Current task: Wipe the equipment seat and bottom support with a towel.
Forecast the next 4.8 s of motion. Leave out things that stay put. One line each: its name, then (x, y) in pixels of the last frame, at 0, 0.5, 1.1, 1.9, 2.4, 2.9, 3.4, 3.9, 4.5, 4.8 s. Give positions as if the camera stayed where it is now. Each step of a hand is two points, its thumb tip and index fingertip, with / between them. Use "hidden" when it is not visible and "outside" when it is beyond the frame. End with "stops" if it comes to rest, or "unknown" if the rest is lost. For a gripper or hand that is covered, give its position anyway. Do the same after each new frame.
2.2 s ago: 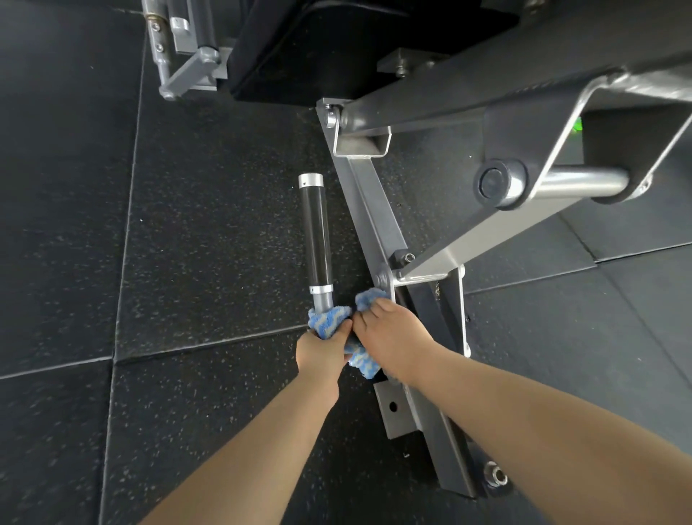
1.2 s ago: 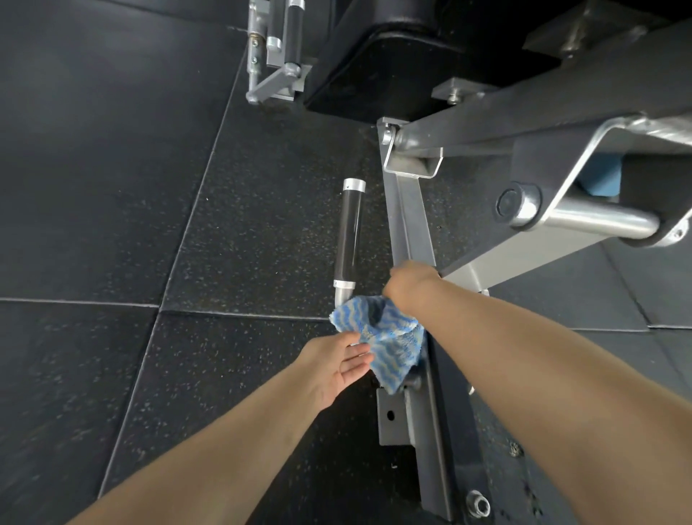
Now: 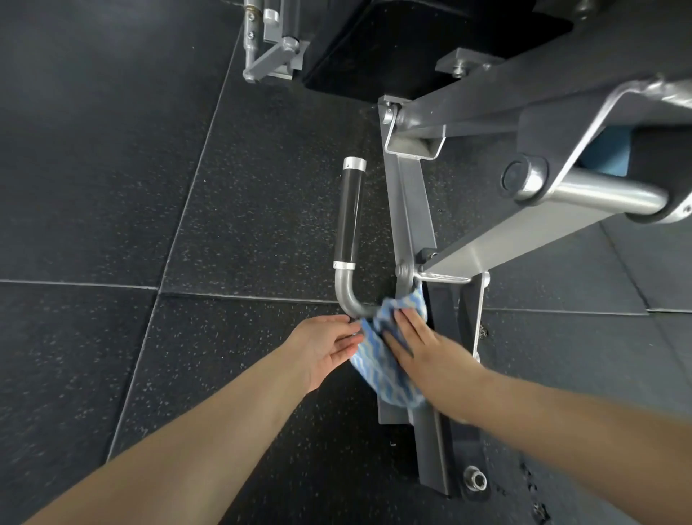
blue and white zigzag towel: (387, 355) (374, 426) (370, 432) (491, 384) (513, 294) (480, 288) (465, 322) (475, 302) (474, 310) (492, 328)
left hand: (358, 332)/(358, 323) (351, 335)/(352, 325) (361, 343)/(360, 333) (478, 355)/(471, 352) (478, 289)/(493, 289) (469, 291)/(494, 253) (488, 258)/(441, 240) (485, 250)/(435, 229) (466, 286)/(418, 273) (458, 296)/(423, 303)
right hand: (411, 362)/(386, 322) (411, 416)/(407, 408) (396, 431)/(381, 384) (522, 377)/(508, 363) (540, 307)/(526, 266) (491, 275)/(477, 269) (469, 281)/(453, 258) (452, 307)/(459, 312) (467, 339)/(458, 325) (463, 345)/(456, 334)

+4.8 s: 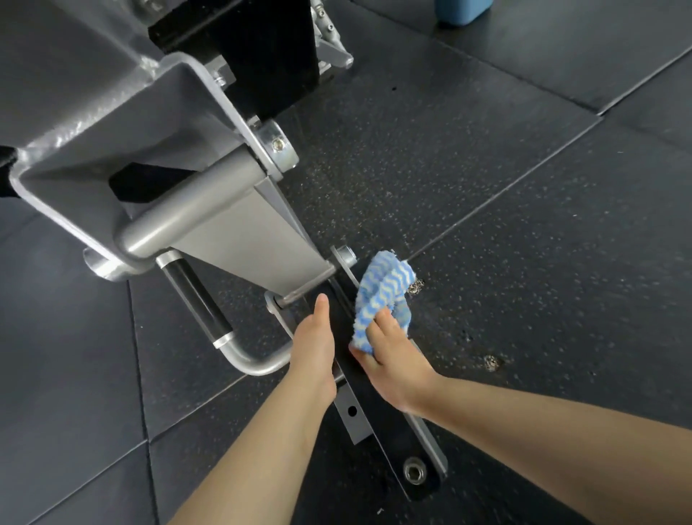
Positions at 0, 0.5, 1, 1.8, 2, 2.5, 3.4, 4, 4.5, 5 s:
blue and white zigzag towel: (382, 296) (389, 313) (405, 320) (408, 343) (407, 345) (386, 360) (414, 350) (432, 392) (371, 361) (282, 412)
left hand: (325, 295)/(321, 312) (321, 293)/(317, 316) (326, 299)/(318, 312) (329, 300)/(315, 310) (331, 300)/(313, 310) (331, 297)/(317, 310) (332, 301)/(313, 310) (321, 307)/(321, 319) (263, 306)/(267, 299) (150, 365)/(176, 353)
right hand: (352, 338)/(356, 324) (360, 346)/(366, 370) (385, 291)/(379, 313) (386, 304)/(386, 330) (394, 316)/(403, 336) (368, 396)/(387, 428) (408, 388)/(398, 364) (420, 384)/(414, 392) (381, 391)/(379, 405) (262, 364)/(241, 384)

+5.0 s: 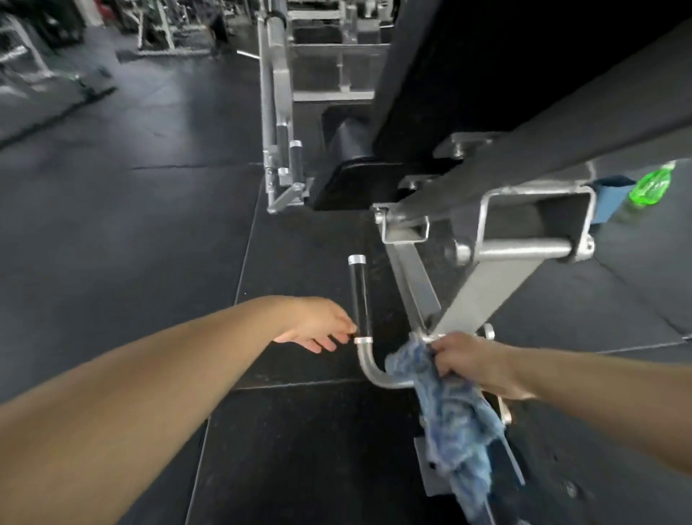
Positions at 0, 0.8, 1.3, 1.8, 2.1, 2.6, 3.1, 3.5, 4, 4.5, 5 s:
blue and white zigzag towel: (452, 417) (344, 256) (387, 215) (387, 231) (405, 235) (435, 207) (438, 204) (429, 215) (390, 238) (473, 272) (435, 304)
left hand: (351, 327)/(351, 330) (323, 168)/(324, 115) (353, 169)/(356, 118) (361, 177)/(350, 125) (359, 179)/(348, 122) (362, 207)/(385, 184) (375, 217)/(389, 203) (376, 222)/(390, 207) (373, 222)/(388, 210) (371, 253)/(382, 248) (366, 263)/(375, 260)
right hand: (443, 372)/(425, 378) (370, 233)/(361, 227) (408, 208)/(424, 198) (404, 234)/(419, 218) (386, 221)/(418, 226) (432, 210)/(443, 200) (443, 169)/(453, 190) (434, 194)/(442, 203) (401, 215)/(405, 211) (415, 277)/(435, 292) (404, 309)/(432, 286)

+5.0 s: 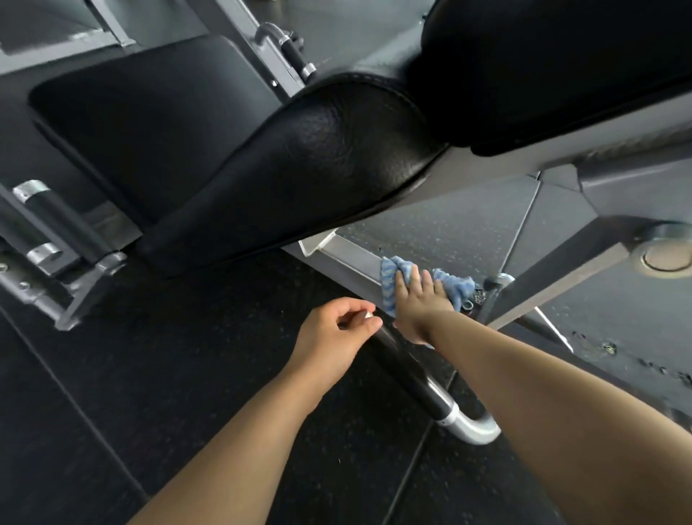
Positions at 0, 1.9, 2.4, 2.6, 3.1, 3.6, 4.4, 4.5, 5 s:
blue and white zigzag towel: (424, 287) hidden hidden hidden (338, 278) (347, 274) (334, 254) (333, 256) (336, 267)
left hand: (377, 316)/(379, 302) (292, 424)/(244, 373) (290, 445)/(248, 378) (285, 455)/(248, 378) (281, 423)/(252, 363) stops

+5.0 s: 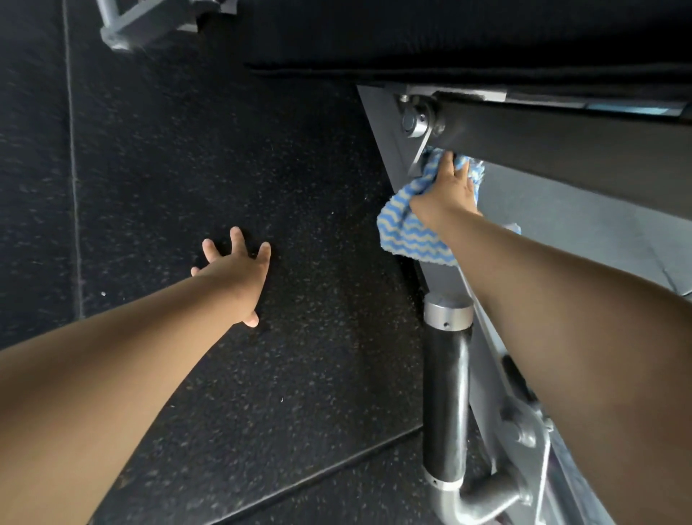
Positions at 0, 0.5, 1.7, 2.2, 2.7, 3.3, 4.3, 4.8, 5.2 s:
blue and white zigzag towel: (422, 214) (439, 234) (468, 289) (499, 301) (498, 229) hidden outside outside outside
left hand: (254, 317)/(264, 238) (254, 316)/(265, 238) (258, 317)/(267, 238) (209, 336)/(238, 267) (95, 109)/(145, 57) unknown
right hand: (421, 195)/(447, 148) (420, 237)/(468, 187) (439, 303)/(485, 268) (478, 325)/(491, 306) (493, 256)/(497, 246) unknown

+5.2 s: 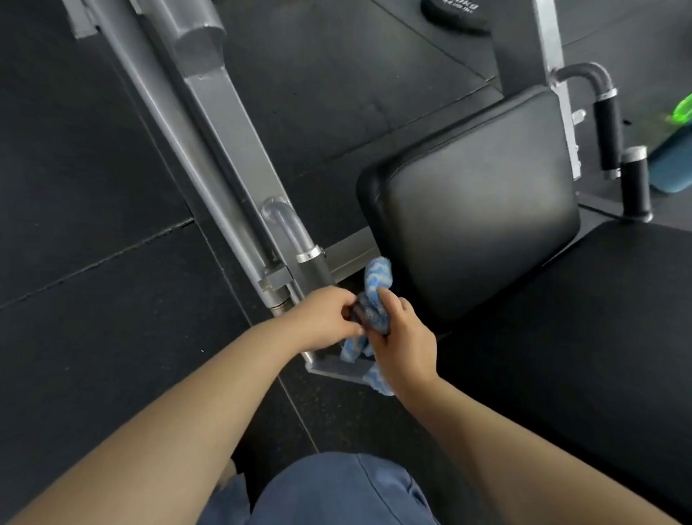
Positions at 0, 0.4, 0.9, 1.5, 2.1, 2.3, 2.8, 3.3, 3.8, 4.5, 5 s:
blue and white zigzag towel: (372, 319) (375, 336) (380, 333) (378, 346) (382, 340) (357, 267) (282, 243) (290, 256) (292, 234) (302, 249) (325, 266)
left hand: (363, 329)/(355, 323) (355, 308)/(359, 285) (347, 325)/(355, 296) (337, 348)/(347, 323) (309, 297)/(320, 279) (305, 254)/(309, 225) (229, 237)/(217, 233) (261, 236)/(269, 220) (292, 204)/(304, 234) (268, 196)/(297, 210) (313, 271)/(324, 261)
right hand: (362, 320)/(373, 286) (367, 298)/(363, 293) (380, 348)/(401, 319) (383, 373)/(401, 326) (392, 310)/(382, 305) (350, 227)/(352, 245) (287, 207)/(324, 155) (270, 203)/(290, 189) (292, 251)/(309, 224) (282, 262)/(300, 259) (302, 300)/(336, 262)

